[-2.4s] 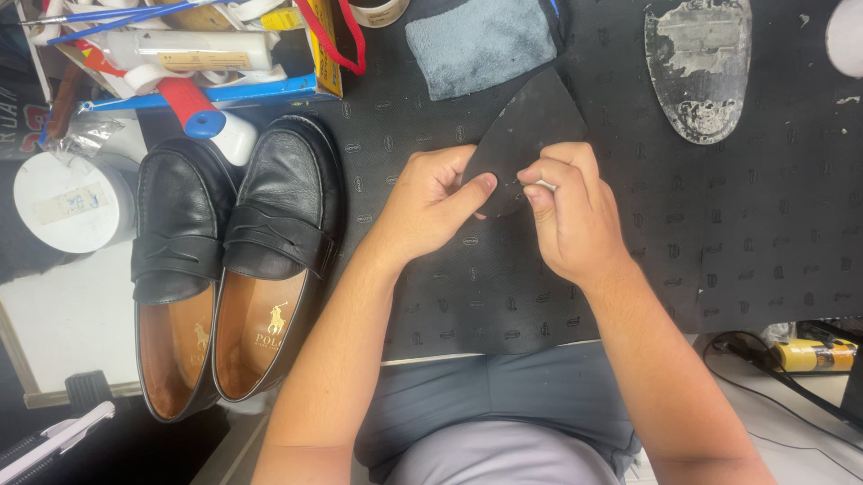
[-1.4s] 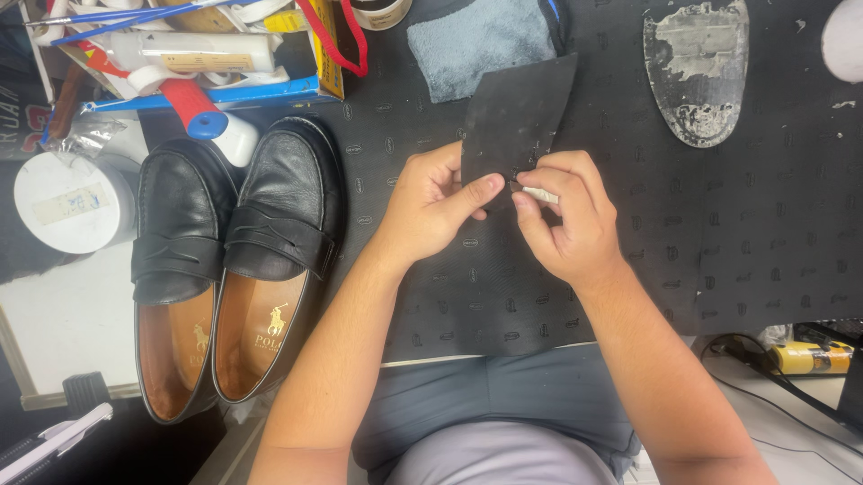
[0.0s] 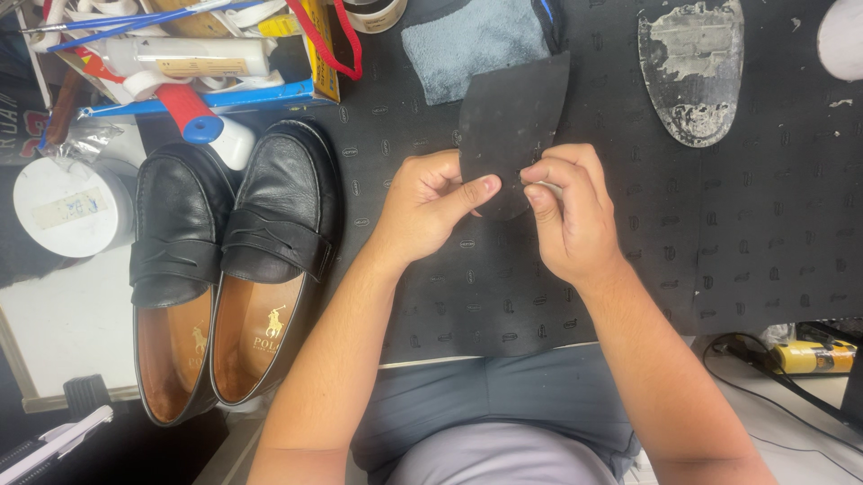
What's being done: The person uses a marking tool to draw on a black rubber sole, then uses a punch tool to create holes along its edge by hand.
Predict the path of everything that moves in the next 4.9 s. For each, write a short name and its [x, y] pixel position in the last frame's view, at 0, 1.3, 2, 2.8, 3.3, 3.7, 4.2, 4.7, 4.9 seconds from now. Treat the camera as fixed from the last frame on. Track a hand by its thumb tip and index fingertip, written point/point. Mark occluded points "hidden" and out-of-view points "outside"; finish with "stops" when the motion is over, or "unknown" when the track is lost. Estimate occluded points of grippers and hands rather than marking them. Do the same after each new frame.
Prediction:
black rubber half sole: [511, 129] [507, 142] [511, 141] [480, 173] [513, 145] [536, 136] [518, 152] stops
small white-handled punch tool: [547, 187] [533, 199] [542, 198] hidden hidden [586, 200] [581, 206] stops
left hand: [496, 182]/[504, 176] [486, 177]/[495, 170] [487, 179]/[499, 171] [516, 226]/[512, 201] [510, 205]/[491, 163] [537, 205]/[538, 180] [531, 203]/[530, 195] [516, 202]/[512, 205] [519, 204]/[515, 202]
right hand: [529, 184]/[531, 172] [516, 196]/[515, 183] [529, 189]/[527, 180] [547, 216]/[533, 196] [551, 193]/[535, 170] [554, 197]/[539, 175] [541, 202]/[535, 192] [540, 201]/[531, 199] [536, 194]/[530, 193]

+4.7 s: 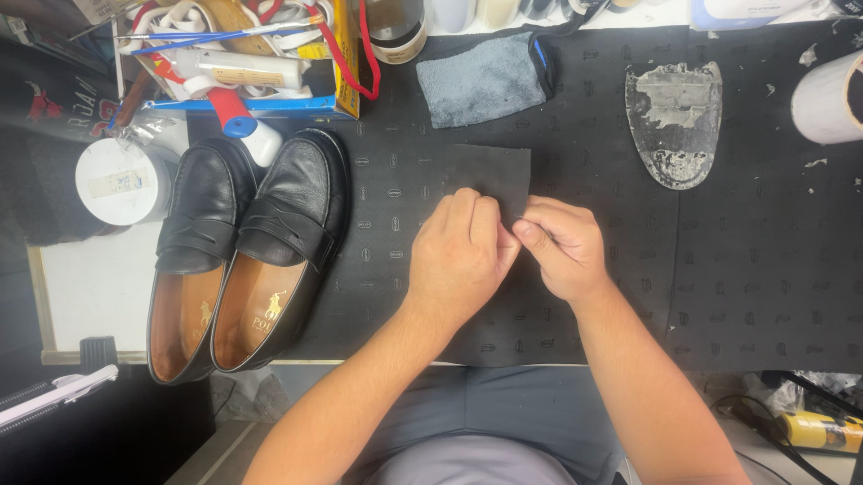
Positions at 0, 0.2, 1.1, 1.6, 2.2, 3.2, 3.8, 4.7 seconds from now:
black rubber half sole: [494, 183] [496, 182] [488, 223] [481, 261] [454, 223] stops
small white-handled punch tool: [553, 236] [552, 234] hidden hidden [521, 197] [511, 203] stops
left hand: [495, 223]/[488, 223] [497, 225]/[490, 220] [493, 242]/[467, 218] [486, 236]/[491, 230] [474, 200]/[487, 194] stops
right hand: [517, 225]/[512, 225] [515, 220]/[513, 220] [530, 221]/[526, 225] [540, 223]/[537, 202] [509, 210]/[506, 197] [502, 211]/[494, 198] stops

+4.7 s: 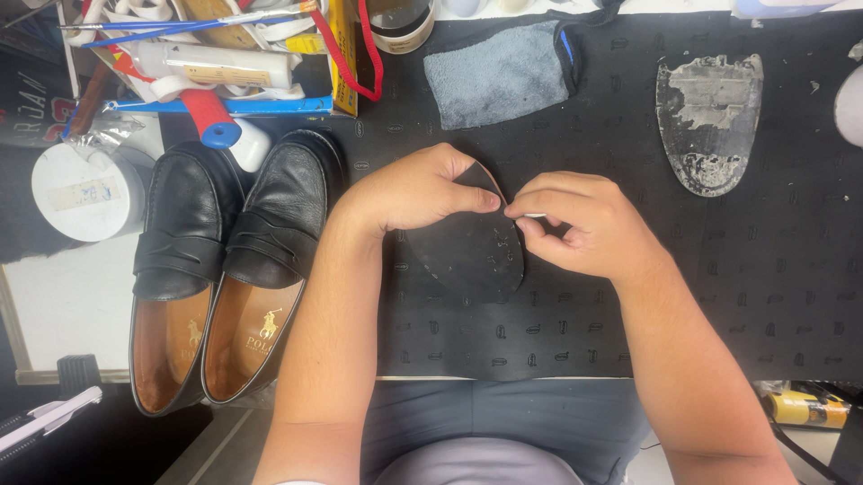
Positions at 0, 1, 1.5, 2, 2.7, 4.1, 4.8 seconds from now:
black rubber half sole: [469, 236] [493, 214] [498, 209] [500, 211] [504, 214] [504, 204] [516, 178]
small white-handled punch tool: [534, 216] [549, 185] [549, 180] [549, 182] [546, 181] [562, 188] [585, 192]
left hand: [494, 206]/[497, 203] [488, 173]/[497, 162] [494, 171]/[503, 160] [499, 172]/[508, 161] [505, 176]/[511, 165] [503, 176]/[509, 169] [552, 213]/[524, 140]
right hand: [520, 222]/[513, 211] [529, 185]/[536, 175] [528, 179]/[536, 169] [525, 184]/[530, 171] [528, 180]/[526, 163] [538, 189]/[533, 161] [549, 207]/[553, 184]

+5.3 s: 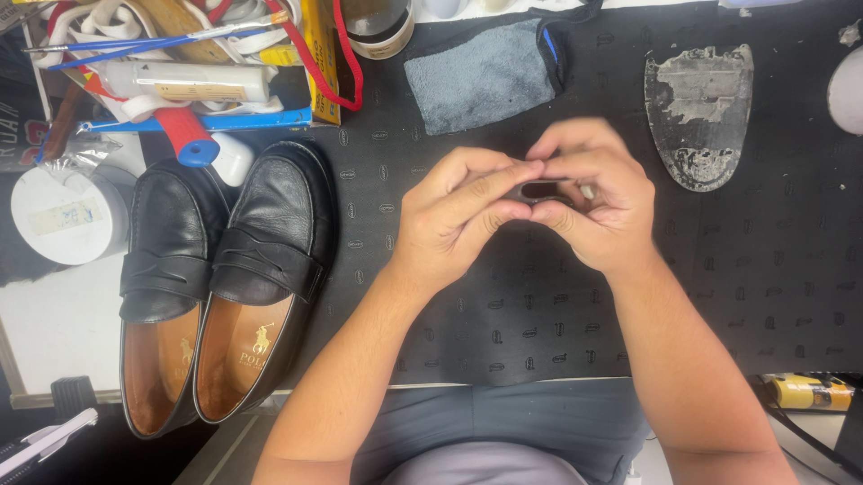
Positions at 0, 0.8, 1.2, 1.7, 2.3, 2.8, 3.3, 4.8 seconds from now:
black rubber half sole: [523, 190] [532, 192] [522, 209] [526, 205] [527, 204] [522, 193] [517, 175] [517, 181]
small white-handled punch tool: [584, 191] [591, 202] [587, 210] [585, 210] [585, 209] [581, 189] [538, 176] [538, 180]
left hand: [525, 212]/[528, 168] [524, 205]/[516, 186] [524, 218]/[476, 218] [527, 218]/[488, 218] [526, 217]/[490, 223] [534, 212]/[528, 172] [515, 186]/[520, 148] [510, 188]/[522, 155]
right hand: [532, 211]/[539, 167] [532, 199]/[544, 186] [532, 218]/[539, 203] [528, 216]/[538, 201] [528, 212]/[540, 200] [538, 194]/[554, 161] [543, 176]/[534, 161] [540, 178]/[536, 162]

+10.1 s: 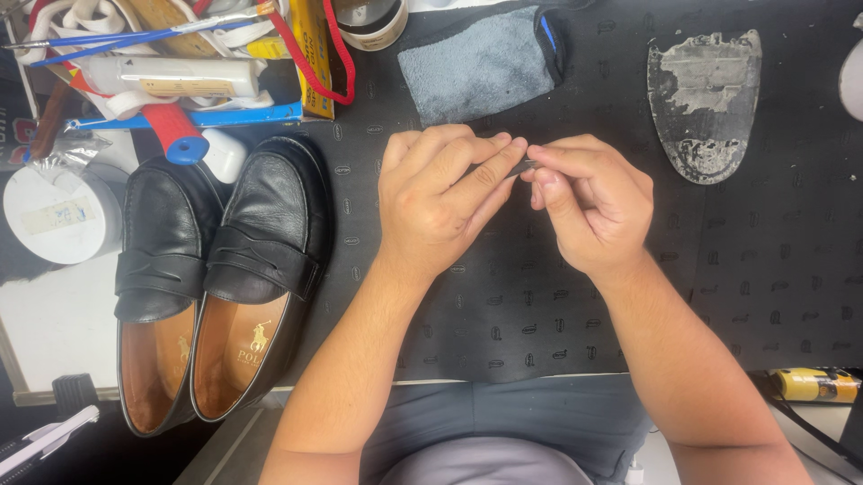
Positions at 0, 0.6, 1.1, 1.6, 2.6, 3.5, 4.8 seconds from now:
black rubber half sole: [519, 168] [518, 168] [519, 170] [520, 174] [531, 289] [523, 303] [523, 313]
small white-handled punch tool: [537, 164] [536, 164] [535, 167] [536, 173] [572, 280] hidden [587, 288]
left hand: [516, 179]/[522, 142] [512, 183]/[521, 144] [514, 182]/[522, 145] [514, 187]/[519, 151] [520, 313]/[520, 309] [508, 321]/[500, 322] [493, 303]/[489, 304]
right hand: [543, 168]/[534, 152] [546, 167]/[534, 151] [539, 168]/[531, 152] [542, 176]/[531, 160] [533, 273]/[544, 255] [523, 289]/[529, 279] [551, 307]/[536, 276]

